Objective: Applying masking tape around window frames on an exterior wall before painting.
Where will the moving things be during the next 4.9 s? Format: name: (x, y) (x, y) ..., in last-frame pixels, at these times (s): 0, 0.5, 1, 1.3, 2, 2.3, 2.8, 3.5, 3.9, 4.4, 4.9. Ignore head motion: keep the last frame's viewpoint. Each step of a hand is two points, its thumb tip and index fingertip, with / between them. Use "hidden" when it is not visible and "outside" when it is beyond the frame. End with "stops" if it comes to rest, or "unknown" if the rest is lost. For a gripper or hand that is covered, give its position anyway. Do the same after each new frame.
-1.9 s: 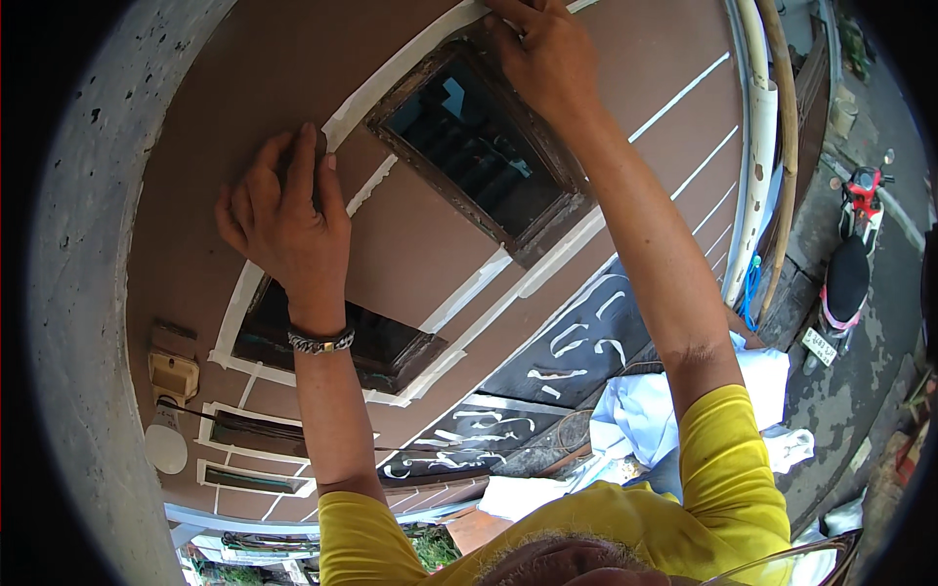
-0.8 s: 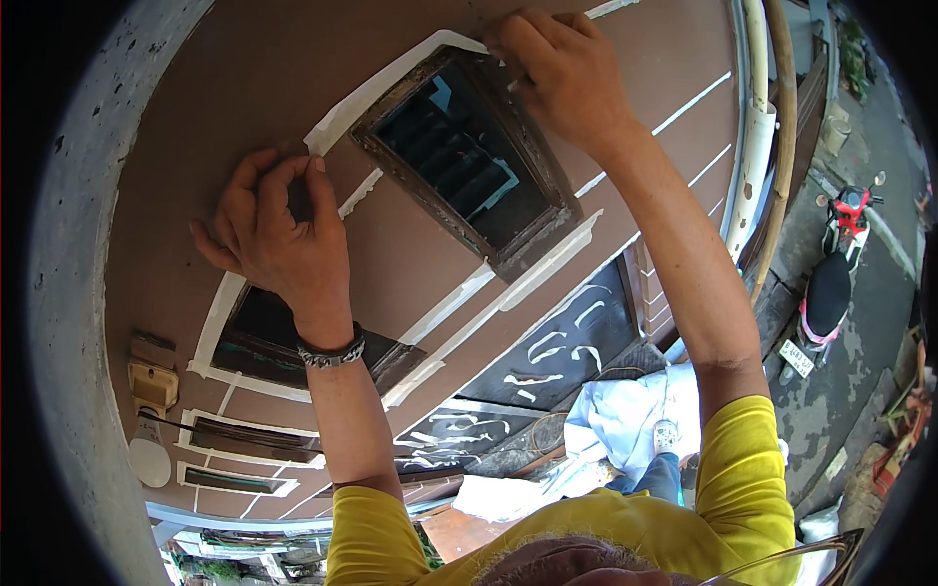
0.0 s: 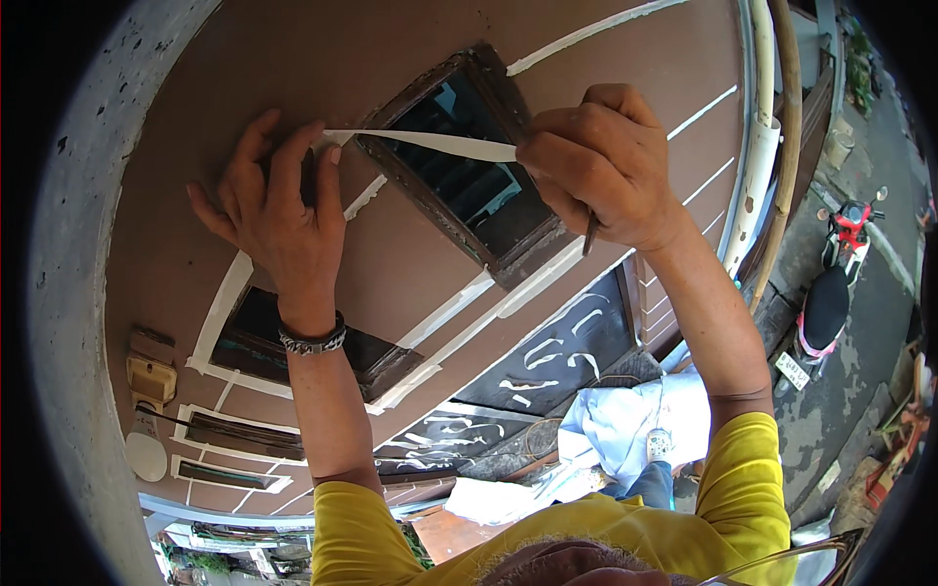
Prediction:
strip of cream masking tape: (428, 141) (438, 124) (415, 81) (408, 77) (398, 79) (395, 81) (402, 76) (393, 80) (401, 76) (396, 92) (337, 139)
small thin cutter blade: (591, 233) (606, 179) hidden hidden hidden hidden hidden hidden hidden hidden hidden
left hand: (331, 149)/(318, 130) (331, 150)/(320, 143) (332, 144)/(314, 134) (331, 139)/(307, 129) (329, 142)/(307, 133) (329, 142)/(306, 133) (332, 127)/(298, 110) (351, 119)/(282, 85) (324, 111)/(272, 87) (422, 380)/(400, 369) (532, 557)/(519, 551)
right hand: (532, 168)/(520, 152) (549, 124)/(540, 103) (524, 37)/(519, 11) (494, 21)/outside (488, 16)/outside (487, 15)/outside (489, 17)/outside (496, 10)/outside (492, 9)/outside (491, 21)/(498, 7) (491, 15)/(500, 4)

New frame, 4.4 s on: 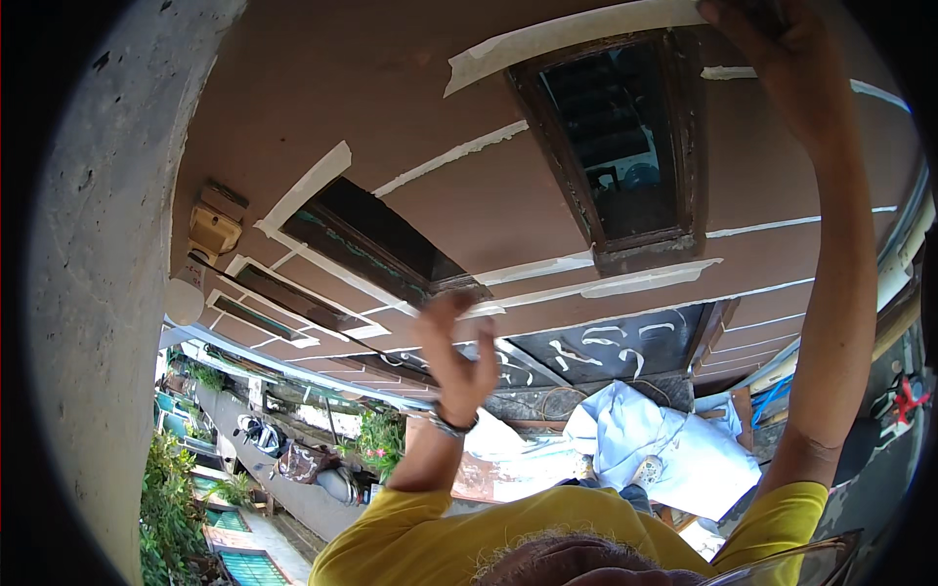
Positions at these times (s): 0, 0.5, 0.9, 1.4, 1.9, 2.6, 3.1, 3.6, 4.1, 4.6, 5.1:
strip of cream masking tape: (573, 28) (498, 52) (544, 36) (543, 35) (519, 45) (550, 32) (537, 39) (552, 30) (579, 19) (577, 22) (598, 15)
left hand: (481, 320)/(465, 303) (487, 505)/(479, 493) (538, 448)/(535, 437) (528, 470)/(525, 457) (538, 471)/(535, 458) (542, 426)/(547, 418) (524, 184)/(459, 90) (520, 173)/(449, 76) (529, 175)/(475, 72) (505, 153)/(458, 54) (534, 135)/(526, 34)

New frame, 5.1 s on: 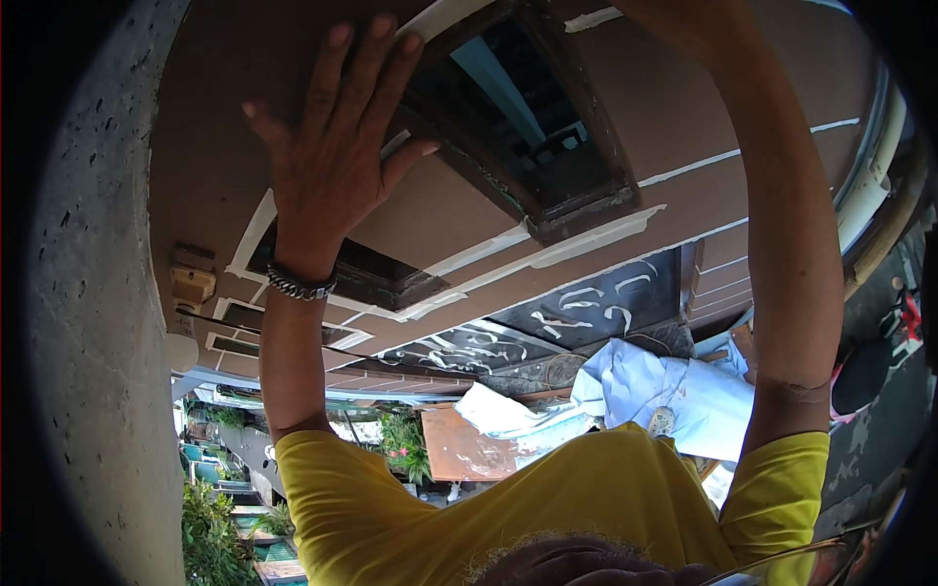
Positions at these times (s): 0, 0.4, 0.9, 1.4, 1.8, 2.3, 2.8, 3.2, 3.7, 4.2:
strip of cream masking tape: (444, 13) (475, 0) (453, 9) (432, 18) stops
left hand: (436, 137)/(403, 46) (444, 110)/(432, 24) (489, 94)/outside (426, 102)/(402, 12) (395, 157)/(369, 63) (359, 185)/(329, 101) (434, 156)/(418, 48) (398, 181)/(375, 81) (390, 176)/(364, 90) (395, 172)/(366, 84)
right hand: outside outside outside outside outside (461, 135)/(437, 34) (479, 98)/outside (462, 140)/(401, 70) (443, 144)/(394, 77) (458, 107)/(391, 64)

